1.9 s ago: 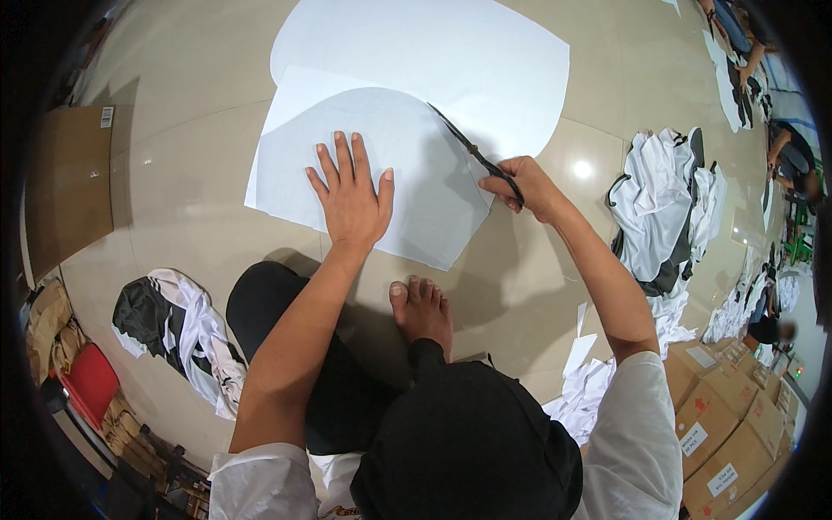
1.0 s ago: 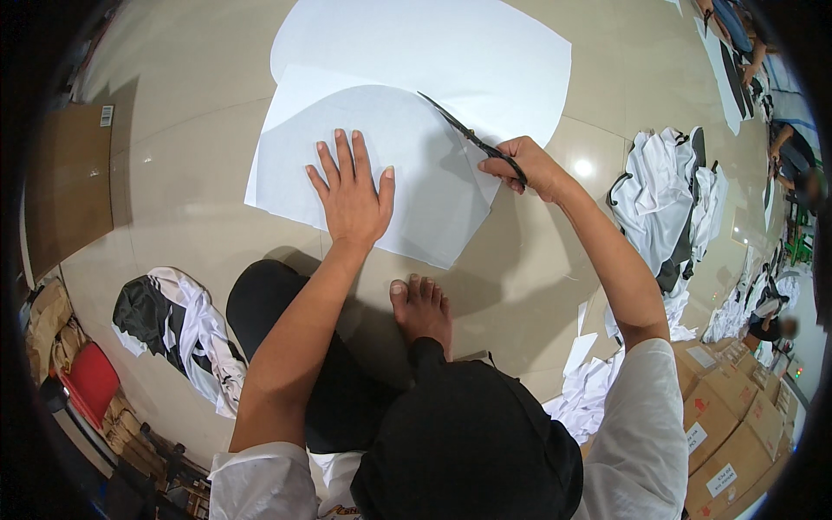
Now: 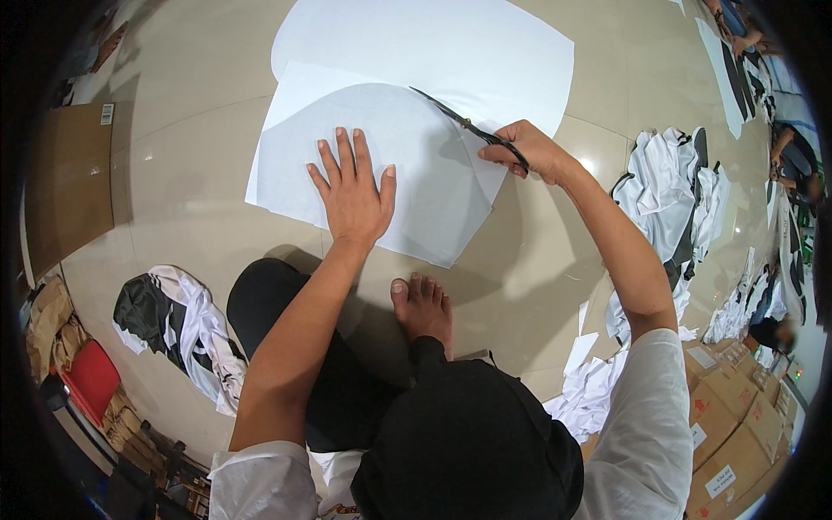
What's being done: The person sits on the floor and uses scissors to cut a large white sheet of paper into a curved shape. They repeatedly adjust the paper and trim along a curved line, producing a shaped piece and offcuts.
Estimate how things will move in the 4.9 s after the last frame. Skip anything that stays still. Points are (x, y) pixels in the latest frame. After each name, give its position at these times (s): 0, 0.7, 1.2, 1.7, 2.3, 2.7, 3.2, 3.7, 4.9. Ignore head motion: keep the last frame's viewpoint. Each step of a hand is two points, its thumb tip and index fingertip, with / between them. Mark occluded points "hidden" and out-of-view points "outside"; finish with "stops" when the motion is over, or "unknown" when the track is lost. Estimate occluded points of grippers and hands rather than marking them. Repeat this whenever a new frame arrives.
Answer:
black scissors: (471, 127) (483, 123) (538, 26) (588, 91) (609, 203) (542, 205) (501, 224) (504, 232) (505, 198)
pale grey-white curved pattern piece: (380, 170) (380, 170) (380, 171) (392, 164) (407, 163) stops
large white sheet: (438, 56) (438, 56) (443, 61) (487, 77) (535, 132) stops
right hand: (482, 156)/(505, 162) (499, 149)/(520, 156) (523, 48)/(555, 49) (565, 105)/(598, 109) (583, 205)/(608, 218) (523, 228)/(525, 249) (489, 251)/(496, 270) (495, 255)/(499, 276) (496, 222)/(502, 241)

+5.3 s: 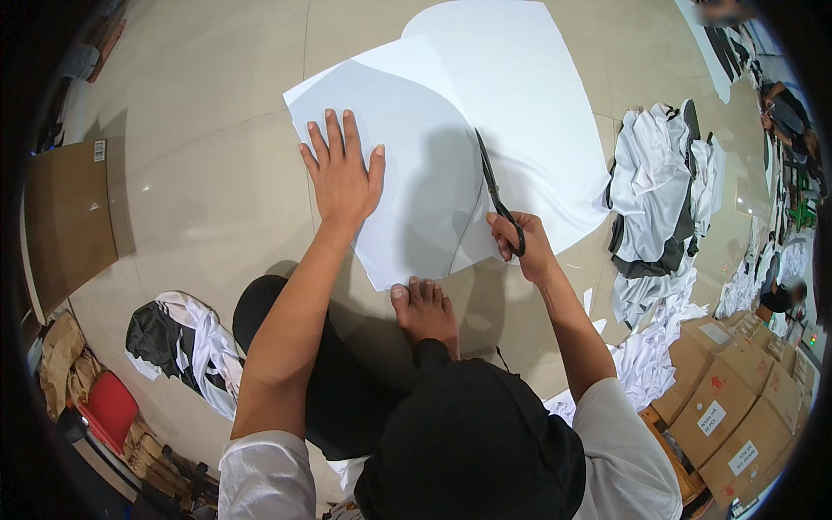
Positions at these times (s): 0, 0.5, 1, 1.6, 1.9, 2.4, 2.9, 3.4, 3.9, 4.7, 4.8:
black scissors: (495, 191) (496, 192) (498, 193) (494, 175) (495, 175) (499, 176) (501, 169) (496, 161) (498, 161) (493, 149) (493, 149)
right hand: (490, 216)/(499, 236) (489, 219)/(496, 233) (493, 219)/(503, 235) (491, 202)/(500, 220) (491, 202)/(500, 220) (496, 207)/(510, 222) (502, 196)/(515, 210) (495, 189)/(511, 204) (499, 193)/(516, 205) (496, 180)/(514, 192) (497, 180)/(516, 192)

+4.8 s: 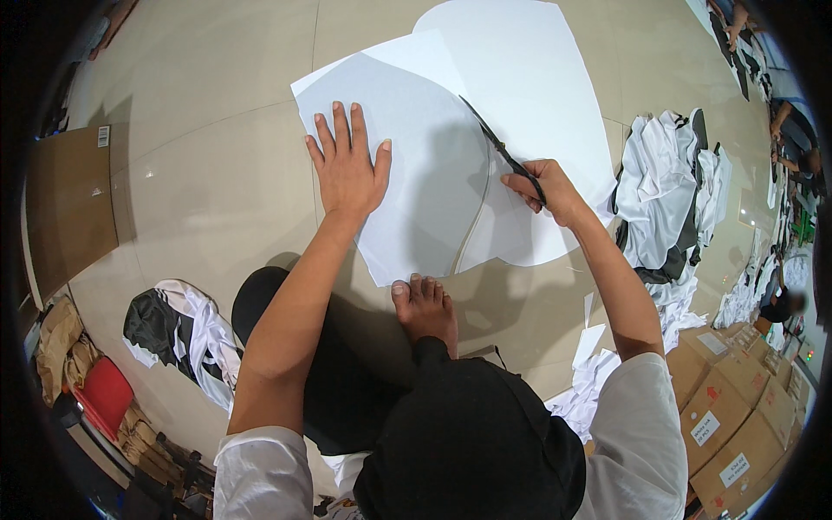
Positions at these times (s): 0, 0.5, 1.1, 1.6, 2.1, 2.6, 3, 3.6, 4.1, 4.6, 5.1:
black scissors: (501, 148) (501, 142) (497, 134) (498, 133) (501, 132) (498, 124) (496, 122) (495, 122) (498, 119) (491, 113) (492, 112)
right hand: (503, 180)/(521, 193) (504, 173)/(521, 185) (500, 163)/(517, 175) (503, 166)/(522, 175) (511, 165)/(535, 173) (504, 152)/(530, 163) (504, 151)/(529, 160) (506, 152)/(528, 160) (511, 151)/(535, 157) (503, 142)/(526, 148) (506, 143)/(528, 146)

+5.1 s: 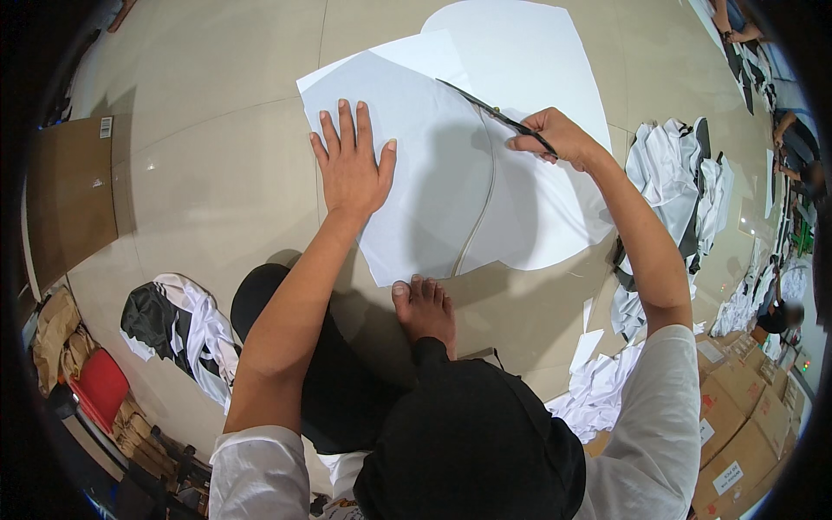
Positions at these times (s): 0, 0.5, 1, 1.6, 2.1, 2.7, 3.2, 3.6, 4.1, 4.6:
black scissors: (498, 114) (496, 109) (487, 102) (489, 104) (480, 99) (479, 97) (466, 92) (467, 91) (454, 87) (456, 88)
right hand: (511, 147)/(533, 150) (507, 136)/(531, 144) (499, 131)/(523, 136) (504, 135)/(532, 133) (493, 127)/(521, 131) (493, 128)/(523, 127) (479, 120)/(505, 126) (481, 122)/(511, 123) (467, 116)/(497, 118) (469, 116)/(501, 115)

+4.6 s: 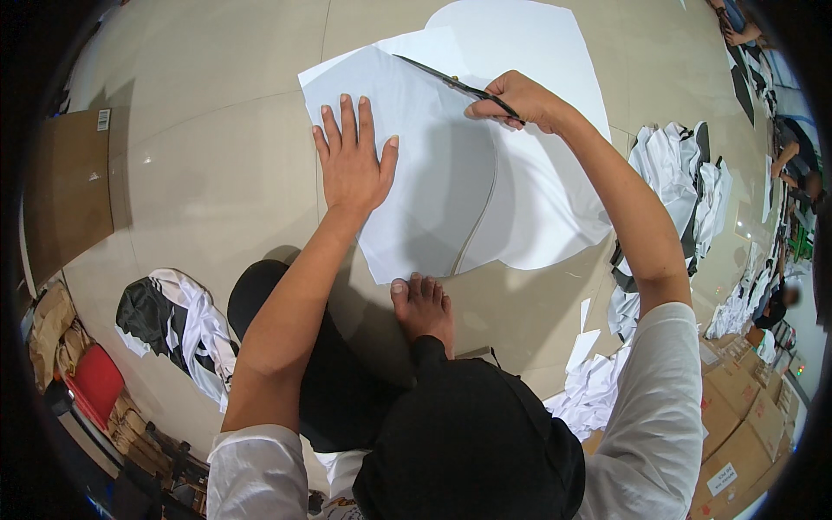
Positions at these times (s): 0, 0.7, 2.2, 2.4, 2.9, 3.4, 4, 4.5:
black scissors: (459, 86) (449, 80) (437, 80) (431, 75) (428, 73) (427, 69) (475, 17) (569, 178)
large white sheet: (538, 120) (538, 120) (538, 120) (538, 120) (538, 120) (538, 120) (543, 133) (559, 217)
right hand: (471, 115)/(503, 114) (464, 111)/(493, 110) (447, 110)/(475, 111) (442, 106)/(471, 107) (439, 104)/(464, 103) (435, 94)/(460, 99) (464, 47)/(497, 42) (553, 196)/(584, 187)

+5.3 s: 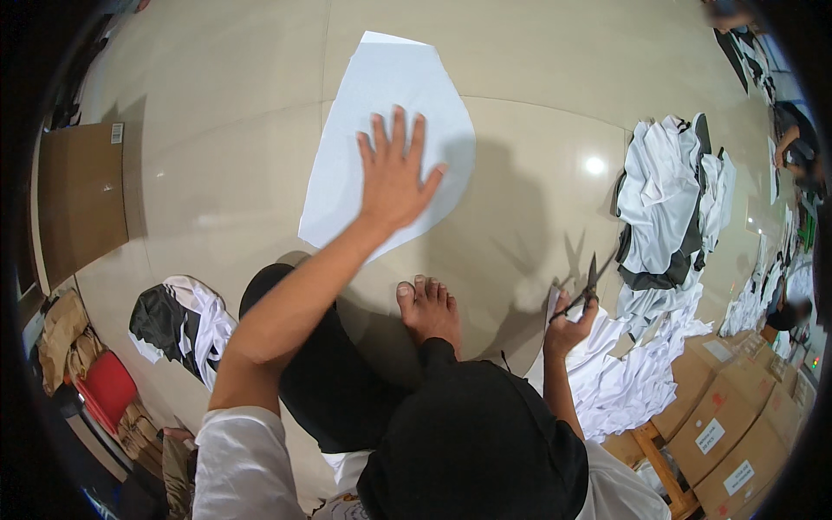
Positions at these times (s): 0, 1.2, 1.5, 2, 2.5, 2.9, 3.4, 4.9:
black scissors: (588, 290) (524, 274) (521, 271) (521, 259) (524, 255) (524, 252) (522, 252) (520, 241)
pale grey-white curved pattern piece: (387, 149) (395, 195) stops
left hand: (436, 163)/(416, 115) (481, 236)/(485, 197) (485, 228)/(479, 217) stops
right hand: (565, 293)/(586, 291) (509, 295)/(512, 310) (509, 292)/(513, 310) (512, 282)/(518, 298) (514, 276)/(523, 296) (514, 276)/(523, 294) (514, 280)/(524, 296) (512, 266)/(517, 281)

